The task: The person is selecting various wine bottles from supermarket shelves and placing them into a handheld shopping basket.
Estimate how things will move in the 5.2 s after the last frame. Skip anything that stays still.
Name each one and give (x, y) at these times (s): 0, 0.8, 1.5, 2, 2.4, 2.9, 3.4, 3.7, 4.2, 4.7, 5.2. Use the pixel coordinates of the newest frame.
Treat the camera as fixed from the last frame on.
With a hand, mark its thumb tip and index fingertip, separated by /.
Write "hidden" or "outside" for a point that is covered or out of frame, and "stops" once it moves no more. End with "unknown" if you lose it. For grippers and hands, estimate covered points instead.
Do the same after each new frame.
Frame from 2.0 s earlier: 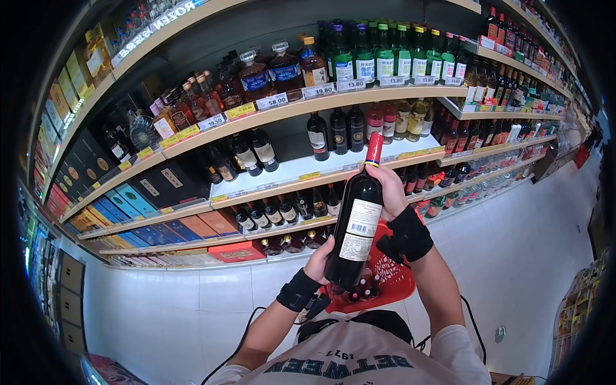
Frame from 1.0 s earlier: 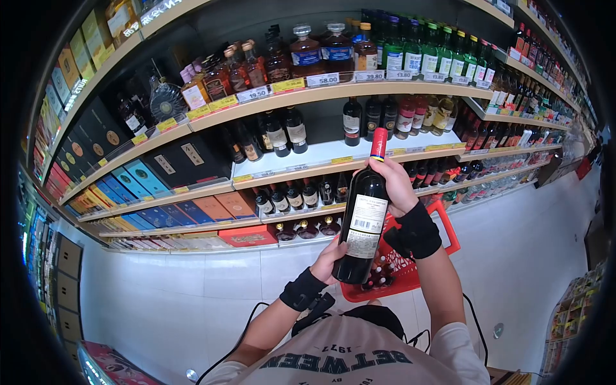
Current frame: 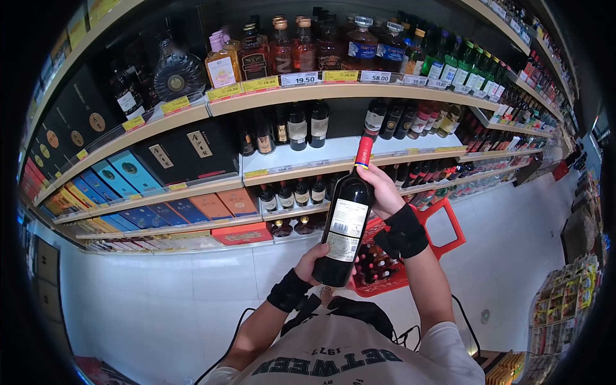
red-capped wine bottle with white label: (346, 221) (347, 168) (329, 138) (303, 130) (296, 135) stops
left hand: (324, 244)/(353, 246) (333, 210)/(331, 181) (311, 167)/(305, 137) (305, 154)/(296, 127) (305, 148)/(292, 134) (307, 145)/(295, 133) (309, 146)/(295, 134) (309, 147)/(294, 134) (293, 162)/(284, 143) (275, 206)/(274, 198) (241, 239)/(239, 233)
right hand: (359, 166)/(350, 163) (362, 134)/(362, 141) (353, 113)/(353, 122) (305, 110)/(306, 117) (294, 117)/(294, 117) (346, 145)/(339, 150) (368, 168)/(359, 175) (371, 183)/(367, 189) (372, 202)/(372, 202) (373, 218)/(369, 216) (356, 249)/(356, 246)

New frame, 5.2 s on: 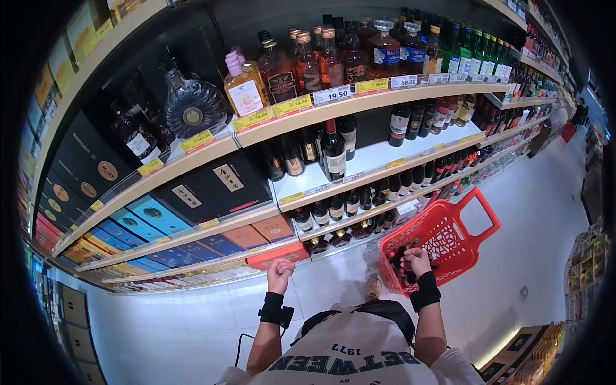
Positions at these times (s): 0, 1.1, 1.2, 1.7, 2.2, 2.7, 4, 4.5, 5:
left hand: (291, 269)/(288, 263) (357, 290)/(356, 286) (373, 293)/(371, 288) (407, 310)/(408, 305) (405, 285)/(405, 280) (390, 250)/(389, 247) (412, 276)/(410, 274) (415, 282)/(413, 281) (412, 283)/(410, 283)
right hand: (407, 256)/(406, 253) (456, 302)/(455, 300) (463, 303)/(461, 302) (475, 305)/(472, 305) (471, 296)/(469, 296) (468, 285)/(465, 285) (445, 273)/(443, 273) (438, 268)/(440, 267) (434, 266)/(436, 269)

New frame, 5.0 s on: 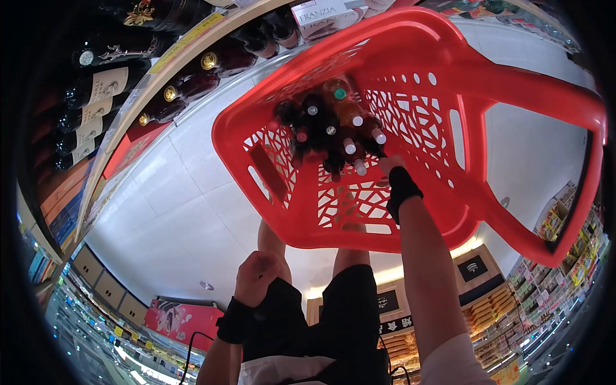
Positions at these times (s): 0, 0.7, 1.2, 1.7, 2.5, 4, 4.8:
black wine bottle with gold label: (372, 146) (374, 148) (387, 167) (377, 251) outside hidden hidden
left hand: (275, 267)/(274, 261) (278, 262)/(276, 254) (253, 280)/(250, 273) (173, 344)/(167, 332) outside unknown
right hand: (380, 159)/(385, 162) (377, 154)/(385, 156) (399, 183)/(404, 186) (399, 280)/(411, 285) unknown

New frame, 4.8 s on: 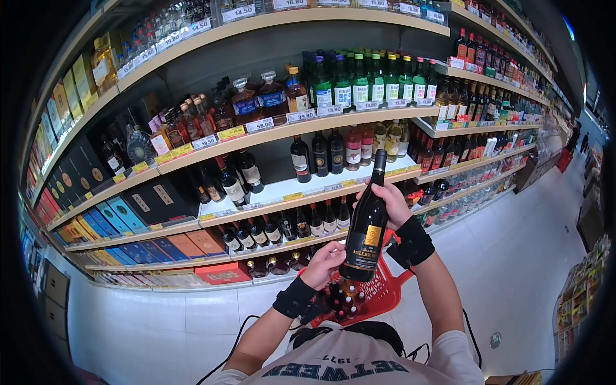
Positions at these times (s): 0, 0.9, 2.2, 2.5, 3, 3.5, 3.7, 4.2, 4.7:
black wine bottle with gold label: (367, 226) (355, 230) (349, 221) (351, 225) (319, 232) (249, 245) (215, 251) (185, 265) (179, 250)
left hand: (342, 253)/(348, 249) (333, 266)/(352, 246) (333, 246)/(337, 237) (326, 243)/(337, 239) (285, 251)/(325, 252) (223, 263)/(263, 263) (197, 270)/(231, 268) (193, 296)/(186, 275) (192, 286)/(182, 257)
right hand: (374, 185)/(367, 183) (367, 194)/(357, 185) (347, 183)/(347, 184) (358, 185)/(355, 186) (328, 191)/(321, 192) (250, 204)/(247, 205) (210, 213)/(208, 215) (175, 233)/(178, 236) (169, 222)/(172, 227)

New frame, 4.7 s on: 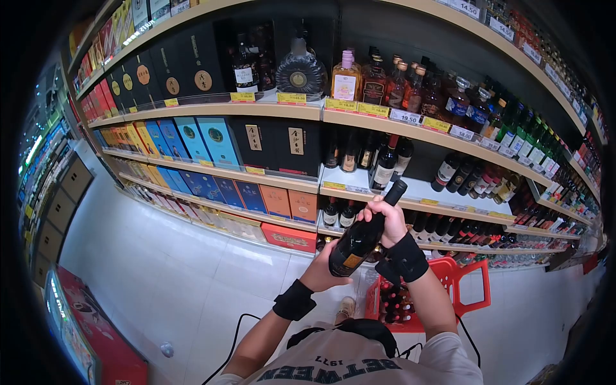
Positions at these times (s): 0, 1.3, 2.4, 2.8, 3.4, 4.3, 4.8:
black wine bottle with gold label: (360, 238) (361, 176) (331, 160) stops
left hand: (351, 281)/(341, 239) (345, 195)/(340, 165) (313, 186)/(312, 176) (316, 189)/(315, 179) (313, 188)/(313, 179) (321, 188)/(322, 188) (367, 223)/(364, 226)
right hand: (372, 201)/(376, 210) (375, 149)/(377, 156) (332, 139)/(333, 138) (333, 142)/(339, 137) (332, 145)/(339, 140) (359, 166)/(360, 163) (418, 274)/(417, 273)

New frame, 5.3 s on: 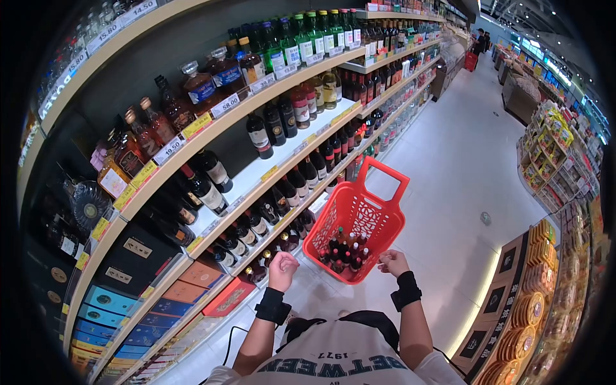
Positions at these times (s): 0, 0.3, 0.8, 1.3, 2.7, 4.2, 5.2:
left hand: (295, 265)/(292, 259) (307, 271)/(304, 256) (320, 240)/(318, 230) (318, 221)/(316, 213) (325, 253)/(322, 250) (342, 263)/(340, 263) (337, 272)/(335, 271)
right hand: (381, 257)/(380, 257) (387, 263)/(386, 263) (402, 255)/(401, 257) (398, 242)/(397, 242) (379, 238)/(380, 240) (365, 237)/(366, 237) (338, 234)/(338, 229)

